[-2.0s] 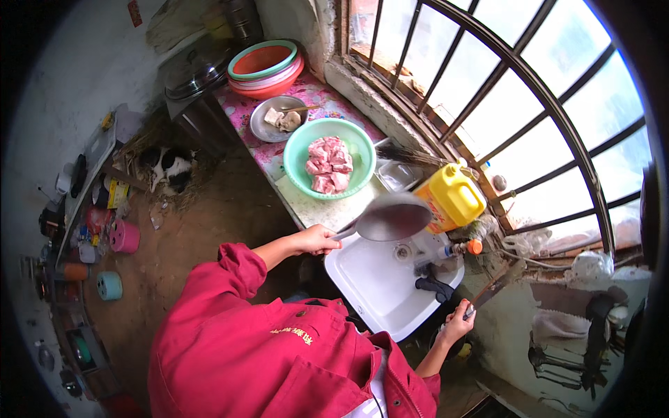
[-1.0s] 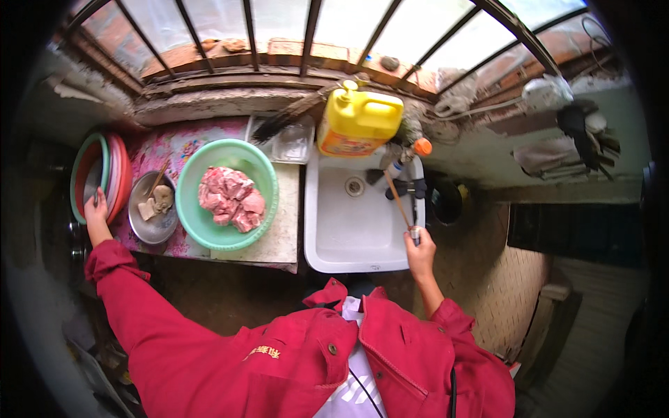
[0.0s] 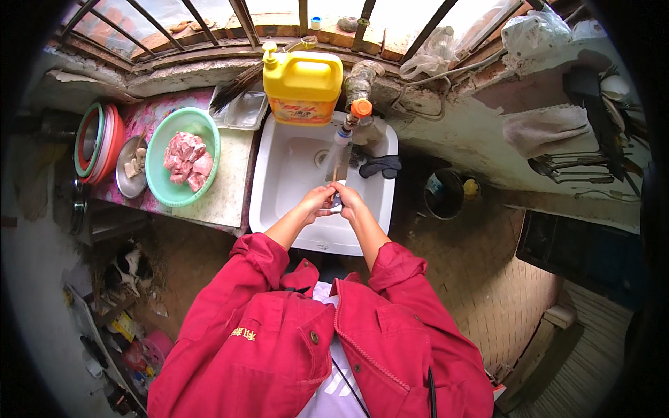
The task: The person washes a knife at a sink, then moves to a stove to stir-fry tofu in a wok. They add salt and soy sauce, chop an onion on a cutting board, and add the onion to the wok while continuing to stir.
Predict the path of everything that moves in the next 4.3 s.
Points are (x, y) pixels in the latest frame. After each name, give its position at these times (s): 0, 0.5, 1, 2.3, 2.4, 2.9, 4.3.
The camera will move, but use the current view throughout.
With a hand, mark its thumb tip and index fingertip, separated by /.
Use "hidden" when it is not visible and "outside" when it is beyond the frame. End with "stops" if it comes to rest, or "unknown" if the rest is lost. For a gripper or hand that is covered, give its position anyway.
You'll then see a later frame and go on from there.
steel cleaver: (341, 167) (346, 173) (357, 195) (339, 182) (338, 183) stops
wooden chopsticks: (334, 178) (332, 180) (328, 172) (327, 177) (319, 188) (336, 150) hidden
left hand: (334, 189)/(334, 195) (331, 193)/(330, 199) (323, 179)/(325, 186) (317, 196)/(315, 203) (311, 206)/(308, 211) (313, 150)/(314, 148) (327, 138)/(334, 140)
right hand: (331, 183)/(327, 186) (340, 189)/(337, 193) (348, 211)/(348, 216) (334, 193)/(334, 192) (332, 165)/(323, 167) (382, 143)/(378, 140) (434, 163)/(431, 161)

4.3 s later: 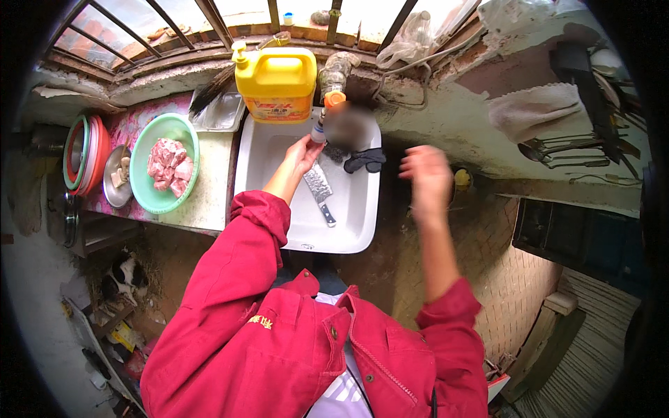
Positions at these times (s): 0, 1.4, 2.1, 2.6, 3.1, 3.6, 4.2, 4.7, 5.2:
steel cleaver: (319, 186) (303, 175) (304, 169) (295, 171) (285, 175) (283, 174) (295, 190) (294, 202) (288, 188)
dark dishcloth with pink patch: (366, 160) (366, 160) (366, 160) (366, 160) (366, 160) (355, 163) (304, 167) (303, 182) (328, 170)
left hand: (308, 134)/(315, 136) (302, 203)/(302, 207) (293, 196)/(298, 202) (284, 203)/(288, 210) (274, 215)/(274, 220) (268, 216)/(273, 222) (281, 217)/(284, 224) (285, 226)/(286, 231) (277, 221)/(278, 226)
right hand: (417, 153)/(414, 152) (358, 184)/(364, 178) (361, 161)/(361, 158) (332, 110)/(336, 96) (377, 145)/(388, 134) (366, 163)/(366, 156) (303, 173)/(306, 163) (295, 198)/(296, 192) (325, 168)/(328, 166)

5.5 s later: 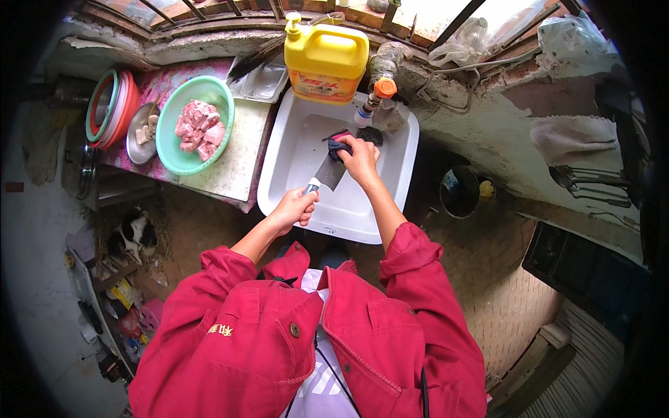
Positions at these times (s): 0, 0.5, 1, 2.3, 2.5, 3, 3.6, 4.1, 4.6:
dark dishcloth with pink patch: (339, 146) (326, 165) (365, 159) (372, 177) (379, 174) (347, 170) (337, 163) (318, 172) (327, 177)
left hand: (318, 195)/(316, 202) (311, 198)/(310, 202) (310, 204)/(308, 210) (303, 196)/(301, 205) (302, 197)/(291, 198) (321, 209)/(312, 200) (317, 217)/(310, 205) (312, 213)/(305, 201) (312, 211)/(304, 201)
right hand: (340, 151)/(342, 140) (320, 180)/(320, 171) (363, 159)/(366, 153) (371, 176)/(376, 172) (377, 174)/(377, 170) (345, 177)/(349, 166) (339, 166)/(341, 158) (322, 174)/(323, 166) (328, 182)/(333, 172)

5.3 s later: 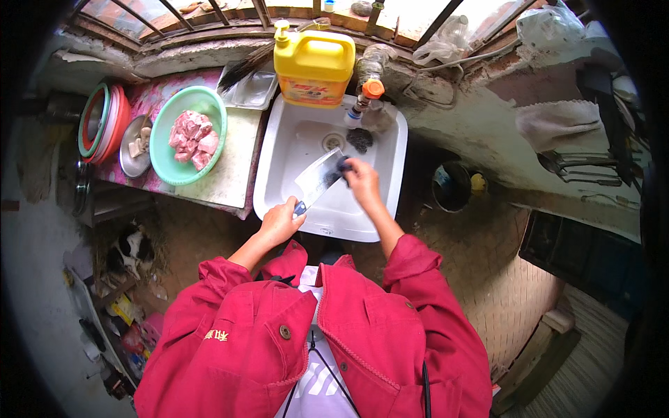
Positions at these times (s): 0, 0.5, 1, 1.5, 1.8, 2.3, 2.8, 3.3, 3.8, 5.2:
steel cleaver: (319, 177) (328, 181) (325, 182) (325, 178) (330, 174) (312, 178) (328, 159) (337, 145) (331, 145) (385, 144)
dark dishcloth with pink patch: (341, 167) (359, 155) (357, 164) (337, 178) (314, 175) (368, 160) (370, 146) stops
left hand: (303, 216)/(295, 205) (299, 220)/(293, 209) (296, 219)/(293, 206) (303, 213)/(299, 202) (304, 209)/(300, 199) (296, 213)/(289, 206) (320, 193)/(314, 194) (329, 176)/(321, 173) (322, 176)/(314, 170) (335, 160)/(339, 148)
right hand: (348, 170)/(347, 162) (359, 154)/(362, 148) (359, 164)/(362, 157) (341, 174)/(341, 165) (317, 179)/(314, 170) (367, 158)/(371, 151) (384, 109)/(400, 93) (377, 92)/(369, 84) (376, 104)/(385, 90) (405, 157)/(405, 153)

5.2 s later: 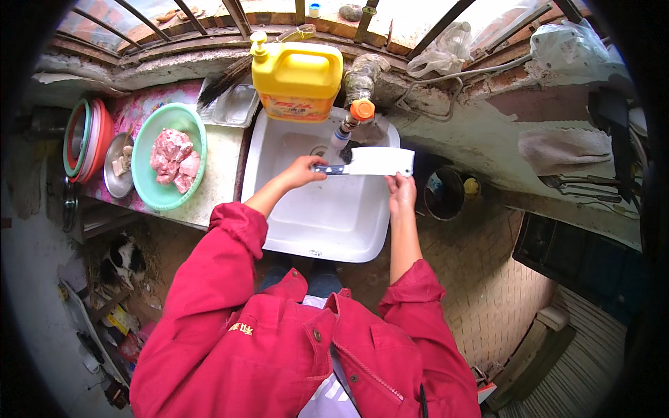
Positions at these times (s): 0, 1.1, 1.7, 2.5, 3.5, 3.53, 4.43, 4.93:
steel cleaver: (376, 161) (326, 159) (360, 156) (311, 179) (289, 210) (281, 215) (281, 260) (219, 338)
white hand towel: (565, 149) (565, 149) (565, 149) (565, 149) (565, 149) (565, 149) (568, 116) (543, 102)
left hand: (324, 179)/(327, 165) (302, 181)/(305, 193) (313, 174)/(309, 164) (297, 208)/(292, 216) (278, 256)/(270, 256) (275, 259)/(267, 259) (306, 300)/(306, 299) (259, 353)/(267, 349)
right hand: (398, 174)/(398, 169) (369, 149)/(366, 147) (366, 162)/(366, 162) (333, 145)/(332, 144) (360, 158)/(383, 118) (390, 159)/(419, 123) (577, 121)/(570, 106) (423, 200)/(438, 178)

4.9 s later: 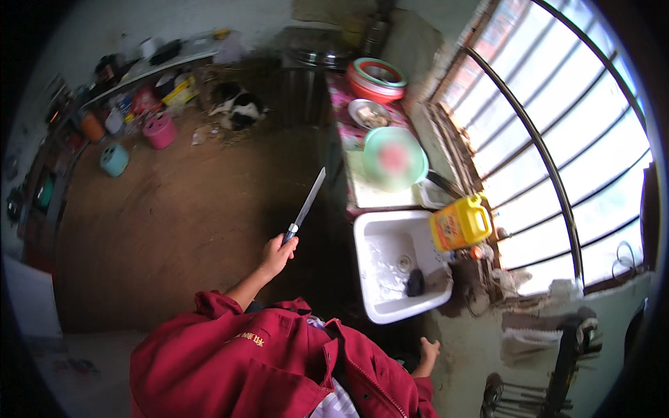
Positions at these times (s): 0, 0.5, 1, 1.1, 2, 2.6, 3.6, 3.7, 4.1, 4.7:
steel cleaver: (309, 199) (138, 181) (79, 216) (77, 223) (38, 211) (29, 184) (26, 145) (23, 144) hidden hidden
left hand: (293, 238)/(291, 247) (149, 212)/(154, 220) (91, 225)/(96, 227) (86, 228)/(90, 227) (46, 209)/(50, 208) (39, 179)/(39, 182) (32, 144)/(31, 146) (29, 143)/(29, 145) (23, 146)/(22, 150) (23, 151)/(22, 155)
right hand: (422, 337)/(437, 340) (333, 223)/(335, 219) (228, 139)/(233, 139) (216, 141)/(221, 141) (135, 163)/(138, 160) (79, 146)/(82, 146) (68, 141)/(71, 141) (66, 140)/(68, 140) (63, 139)/(65, 140) (66, 132)/(68, 132)

